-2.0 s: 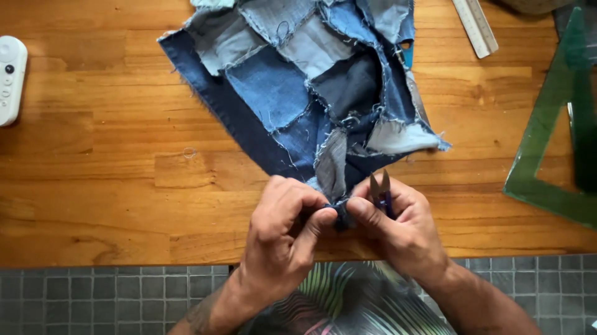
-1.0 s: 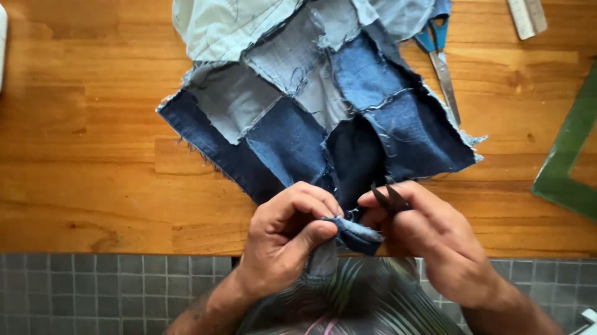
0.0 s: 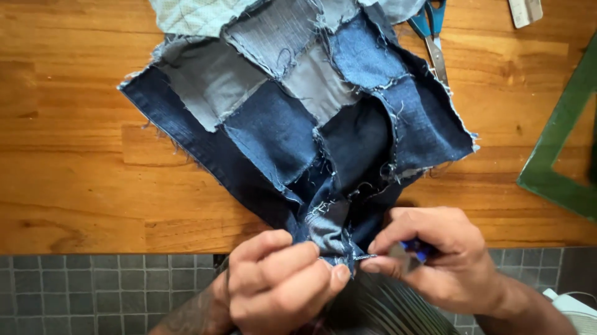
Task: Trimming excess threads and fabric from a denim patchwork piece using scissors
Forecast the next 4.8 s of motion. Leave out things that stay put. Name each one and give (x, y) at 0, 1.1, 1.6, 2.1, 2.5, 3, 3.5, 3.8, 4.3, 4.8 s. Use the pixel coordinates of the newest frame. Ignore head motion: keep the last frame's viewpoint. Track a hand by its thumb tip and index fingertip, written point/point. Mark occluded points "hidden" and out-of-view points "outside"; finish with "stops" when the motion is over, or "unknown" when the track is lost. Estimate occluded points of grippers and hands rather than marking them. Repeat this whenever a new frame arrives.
denim patchwork piece: (308, 107) (311, 107) (312, 108) (312, 107) (313, 103) (308, 114) (309, 125) (309, 128) (313, 120) (308, 123)
purple-handled thread snips: (410, 253) (383, 325) (366, 326) (363, 302) (391, 300) (415, 247) (398, 212) (392, 207) (401, 241) (397, 216)
left hand: (339, 270)/(341, 273) (327, 248)/(308, 251) (310, 245)/(298, 244) (335, 274)/(318, 274) (336, 271)/(329, 264) (316, 249)/(337, 236) (329, 219)/(324, 226) (314, 190)/(281, 221) (328, 243)/(336, 246) (324, 243)/(333, 242)
right hand: (366, 267)/(376, 258) (373, 313)/(348, 292) (356, 313)/(335, 294) (374, 297)/(359, 264) (373, 284)/(373, 262) (378, 244)/(372, 244) (365, 222)/(365, 229) (360, 218)/(364, 226) (364, 244)/(362, 208) (371, 223)/(368, 231)

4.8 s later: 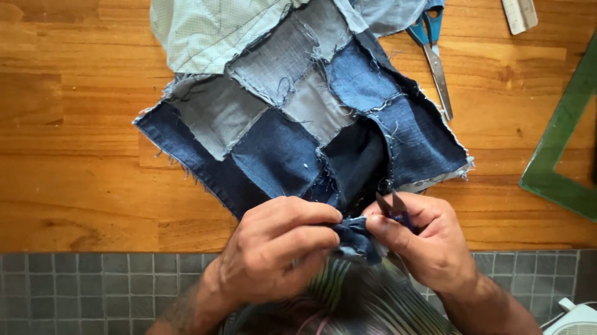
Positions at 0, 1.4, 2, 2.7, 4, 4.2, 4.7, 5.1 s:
purple-handled thread snips: (397, 214) (408, 231) (367, 235) (362, 239) hidden hidden hidden (387, 229)
left hand: (323, 243)/(332, 242) (342, 246)/(331, 247) (341, 247)/(337, 246) (341, 251)/(334, 245) (341, 252)/(333, 256) (342, 253)/(334, 255) (344, 252)/(335, 250) (339, 263)/(342, 259)
right hand: (371, 221)/(369, 229) (407, 251)/(385, 201) (389, 236)/(364, 207) (373, 236)/(356, 215) (365, 237)/(356, 223) (365, 240)/(363, 229) (387, 244)/(361, 221) (392, 259)/(383, 207)

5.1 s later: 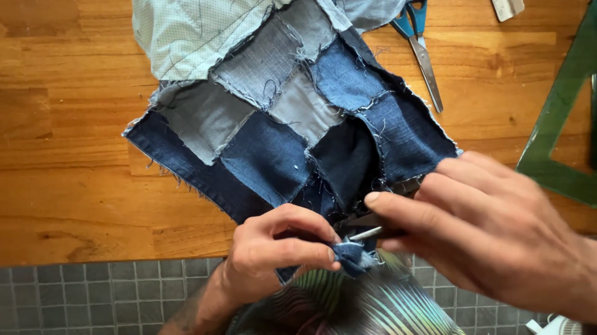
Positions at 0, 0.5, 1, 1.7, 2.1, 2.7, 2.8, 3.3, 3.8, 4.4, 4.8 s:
denim patchwork piece: (298, 125) (296, 124) (294, 123) (295, 124) (293, 118) (297, 121) (297, 121) (294, 123) (293, 118) (293, 109) (294, 114)
purple-handled thread snips: (378, 228) (400, 226) (396, 245) (404, 209) (416, 213) (421, 225) (411, 209) (404, 205) (401, 256) (379, 209) (390, 267)
left hand: (333, 264)/(336, 260) (332, 267)/(341, 264) (335, 266)/(338, 266) (337, 250)/(348, 249) (343, 241)/(352, 229) (367, 270)/(358, 267) (365, 268)/(355, 268) (337, 262)/(334, 243) (344, 296)/(313, 231) (347, 252)/(334, 228) (364, 254)/(349, 246)
right hand: (384, 258)/(373, 206) (373, 236)/(373, 245) (364, 254)/(362, 253) (380, 219)/(373, 228) (385, 209)/(381, 217) (378, 232)/(394, 246) (377, 226)/(390, 239) (379, 229)/(366, 225) (359, 258)/(351, 243) (353, 222)/(348, 218) (406, 275)/(395, 291)

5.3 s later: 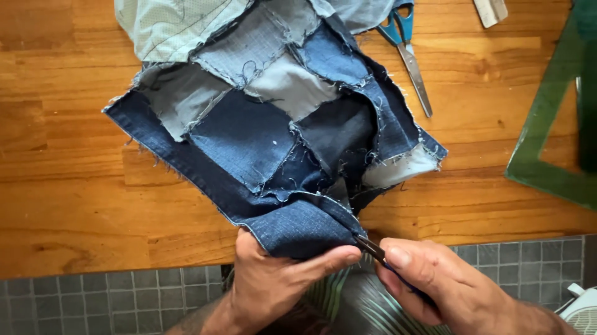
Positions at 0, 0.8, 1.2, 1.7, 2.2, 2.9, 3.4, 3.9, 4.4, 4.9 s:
denim patchwork piece: (283, 110) (284, 108) (283, 109) (286, 102) (286, 103) (284, 106) (287, 105) (285, 105) (297, 102) (300, 111)
purple-handled thread snips: (384, 258) (368, 253) (403, 227) (396, 204) (358, 252) (357, 240) (358, 240) (395, 201) (382, 188) (414, 264)
left hand: (360, 250)/(344, 235) (358, 257)/(330, 256) (346, 251)/(341, 245) (331, 243)/(325, 217) (333, 244)/(326, 236) (339, 247)/(328, 236) (339, 246)/(330, 238) (327, 241)/(331, 222) (327, 228)/(319, 218) (329, 240)/(320, 239)
right hand: (388, 249)/(401, 299) (375, 251)/(394, 286) (382, 253)/(388, 242) (363, 210)/(363, 217) (360, 265)/(373, 289) (363, 247)/(391, 286) (365, 256)/(391, 282) (357, 212)/(362, 220) (361, 201)/(360, 194) (379, 262)/(396, 231)

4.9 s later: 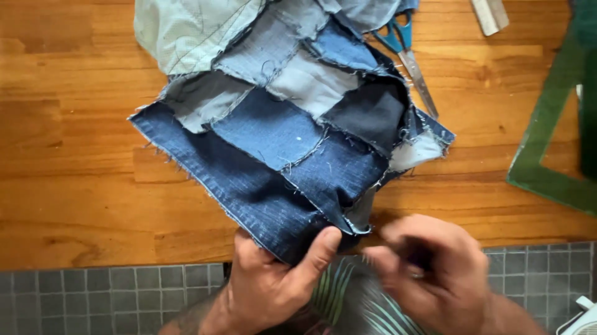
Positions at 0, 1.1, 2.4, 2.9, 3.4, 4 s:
denim patchwork piece: (303, 110) (303, 107) (300, 113) (297, 111) (295, 116) (295, 120)
purple-handled thread snips: (415, 261) (383, 193) (382, 250) (394, 236) (368, 225) (362, 217)
left hand: (330, 234)/(322, 235) (340, 230)/(323, 197) (330, 230)/(327, 195) (339, 228)/(344, 220) (326, 215)/(351, 185) (318, 211)/(346, 178)
right hand: (380, 259)/(397, 228) (350, 196)/(354, 209) (389, 242)/(373, 270) (400, 222)/(385, 254) (380, 224)/(398, 257) (373, 216)/(397, 253)

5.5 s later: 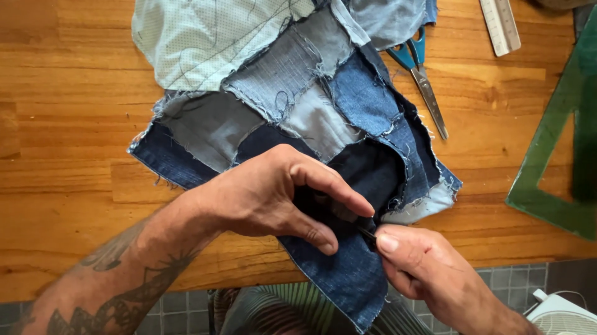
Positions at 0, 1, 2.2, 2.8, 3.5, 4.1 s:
denim patchwork piece: (303, 140) (306, 145) (313, 150) (314, 148) (314, 140) (311, 144)
purple-handled thread snips: (369, 235) (392, 250) (400, 226) (372, 270) (369, 258) (362, 248)
left hand: (335, 257)/(369, 215) (352, 318)/(291, 296) (309, 279)/(323, 248) (331, 276)/(332, 246) (324, 301)/(266, 289) (338, 268)/(367, 237)
right hand: (383, 239)/(409, 279) (372, 261)/(374, 262) (369, 232)/(377, 246) (388, 279)/(396, 317) (377, 264)/(391, 302) (373, 252)/(392, 288)

